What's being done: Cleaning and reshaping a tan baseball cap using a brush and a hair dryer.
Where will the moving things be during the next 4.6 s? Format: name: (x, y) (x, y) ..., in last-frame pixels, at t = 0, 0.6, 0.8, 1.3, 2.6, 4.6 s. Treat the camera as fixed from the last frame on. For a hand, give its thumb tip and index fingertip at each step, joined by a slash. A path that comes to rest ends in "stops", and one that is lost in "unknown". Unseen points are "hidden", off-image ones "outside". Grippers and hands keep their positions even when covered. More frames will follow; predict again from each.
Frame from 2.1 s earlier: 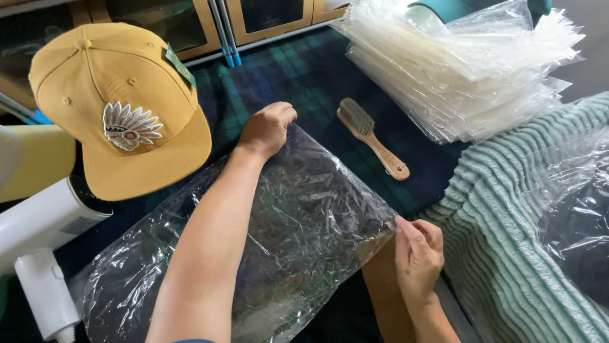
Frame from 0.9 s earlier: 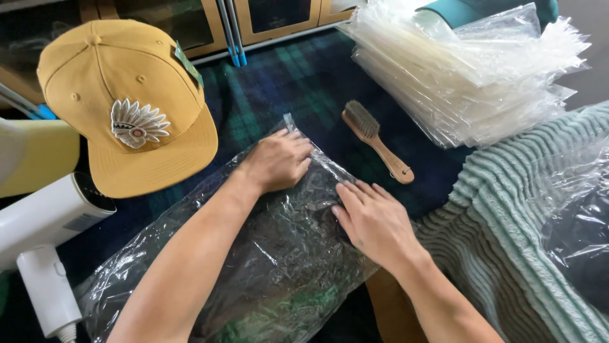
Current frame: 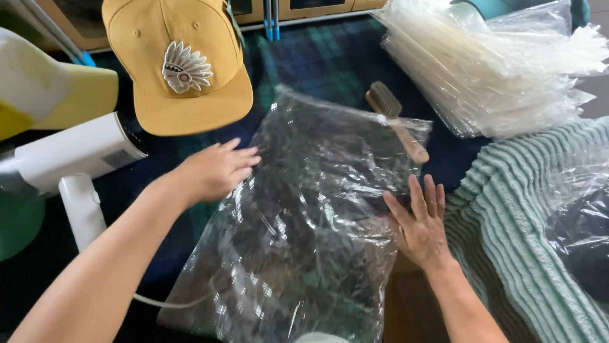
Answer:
clear plastic bag: (304, 224) (317, 246) (312, 239) (336, 171) (351, 177) (376, 173)
left hand: (248, 173)/(262, 160) (242, 282)/(260, 248) (205, 247)/(245, 232) (261, 169)/(254, 188) (331, 153)/(335, 133) unknown
right hand: (383, 218)/(384, 199) (388, 251)/(381, 218) (406, 255)/(383, 236) (414, 210)/(405, 226) (376, 151)/(390, 122) (445, 221)/(470, 181)

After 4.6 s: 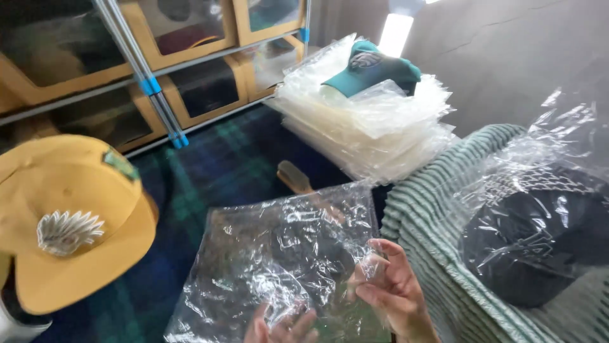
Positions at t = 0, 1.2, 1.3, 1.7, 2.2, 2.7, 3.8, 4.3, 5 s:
tan baseball cap: (69, 219) (69, 219) (69, 219) (69, 219) (69, 219) (69, 219) (69, 219) (95, 224) (48, 309)
clear plastic bag: (284, 267) (376, 48) (365, 61) (353, 81) (353, 81) (353, 81) hidden hidden hidden
teal baseball cap: (373, 71) outside outside (362, 27) (362, 78) (356, 98) (345, 88) stops

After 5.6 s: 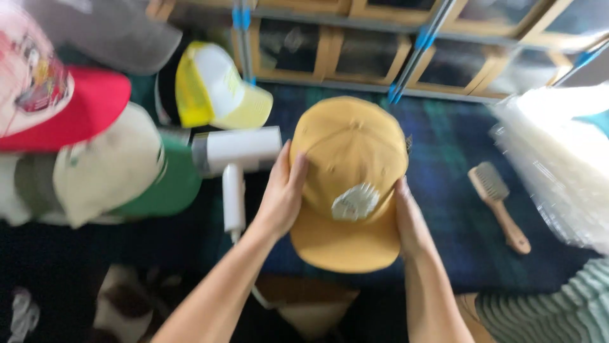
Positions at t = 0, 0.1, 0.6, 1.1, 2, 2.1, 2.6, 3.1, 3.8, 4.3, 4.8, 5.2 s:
tan baseball cap: (348, 183) (347, 183) (351, 182) (350, 183) (350, 183) (352, 188) (347, 180) (348, 181) (341, 178) (342, 173) (341, 165) (344, 173)
wooden brush: (499, 207) (499, 207) (499, 207) (499, 207) (447, 162) (396, 150) (415, 128) (401, 128) (407, 132) (397, 103) (394, 94) (406, 127)
left hand: (305, 145)/(289, 140) (301, 156)/(287, 145) (298, 154)/(290, 143) (309, 126)/(292, 104) (294, 188)/(283, 159) (302, 150)/(297, 121) (317, 119)/(320, 98) (324, 120)/(318, 93) (333, 107)/(336, 109) (318, 102)/(327, 102) (317, 92)/(314, 100) (310, 104)/(325, 108)
right hand: (396, 168)/(383, 159) (393, 169)/(374, 167) (399, 169)/(372, 168) (418, 162)/(415, 138) (446, 194)/(452, 165) (406, 174)/(401, 143) (426, 142)/(414, 153) (412, 152)/(407, 152) (420, 134)/(410, 135) (412, 107)/(404, 108) (415, 106)/(409, 104) (420, 126)/(402, 134)

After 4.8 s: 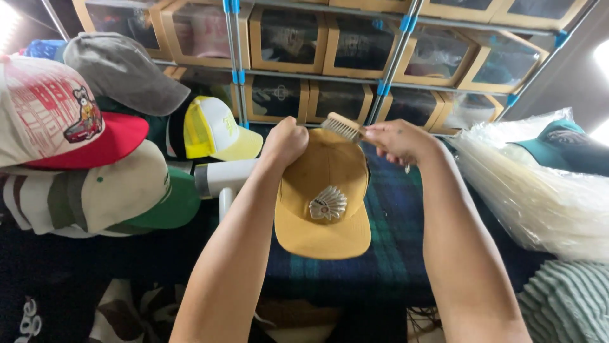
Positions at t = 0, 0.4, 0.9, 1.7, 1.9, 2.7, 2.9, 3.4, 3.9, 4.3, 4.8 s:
wooden brush: (357, 131) (372, 158) (369, 157) (350, 138) (357, 130) (375, 162) (393, 157) (359, 199) (411, 202) (402, 208) (384, 201)
left hand: (299, 133)/(297, 141) (294, 143)/(306, 147) (293, 139)/(304, 141) (292, 139)/(303, 138) (294, 140)/(303, 141) (307, 135)/(304, 137) (305, 136)/(303, 137) (309, 141)/(308, 141) (369, 170)/(361, 158) (363, 153)/(365, 159) (354, 152)/(355, 137)
right hand: (371, 138)/(369, 138) (381, 155)/(369, 163) (380, 168)/(373, 163) (361, 144)/(357, 141) (370, 133)/(364, 131) (378, 171)/(370, 172) (400, 166)/(398, 157) (367, 212)/(362, 194) (414, 216)/(416, 205) (405, 225)/(404, 210) (388, 212)/(378, 203)

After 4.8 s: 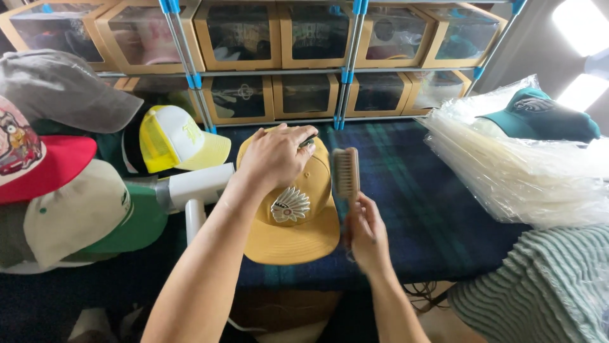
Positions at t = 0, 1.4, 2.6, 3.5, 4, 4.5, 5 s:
wooden brush: (350, 192) (346, 167) (283, 253) (303, 253) (346, 228) (319, 209) (357, 172)
left hand: (312, 146)/(315, 129) (283, 138)/(289, 138) (286, 140)/(297, 134) (284, 139)/(294, 132) (290, 139)/(297, 133) (290, 140)/(294, 133) (288, 140)/(291, 133)
right hand: (357, 202)/(349, 194) (346, 169)/(343, 175) (296, 266)/(292, 243) (318, 267)/(313, 246) (355, 242)/(354, 222) (332, 226)/(329, 208) (362, 189)/(368, 178)

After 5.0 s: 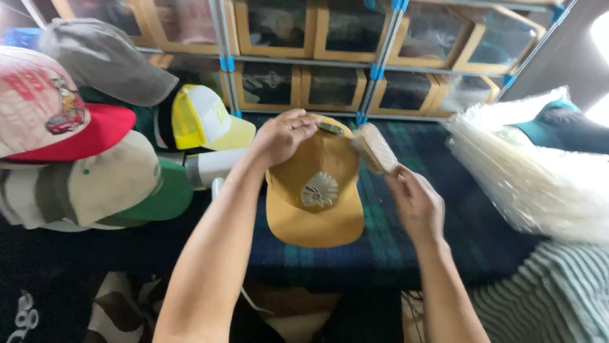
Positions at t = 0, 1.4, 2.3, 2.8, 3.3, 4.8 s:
wooden brush: (385, 162) (343, 188) (372, 156) (380, 184) (437, 140) (346, 123)
left hand: (318, 126)/(321, 120) (318, 127)/(323, 120) (318, 124)/(323, 117) (318, 124)/(323, 118) (357, 157)/(363, 149) (290, 133)/(295, 120)
right hand: (389, 179)/(396, 169) (350, 205)/(354, 190) (374, 164)/(370, 166) (381, 195)/(380, 184) (437, 153)/(439, 147) (358, 135)/(352, 124)

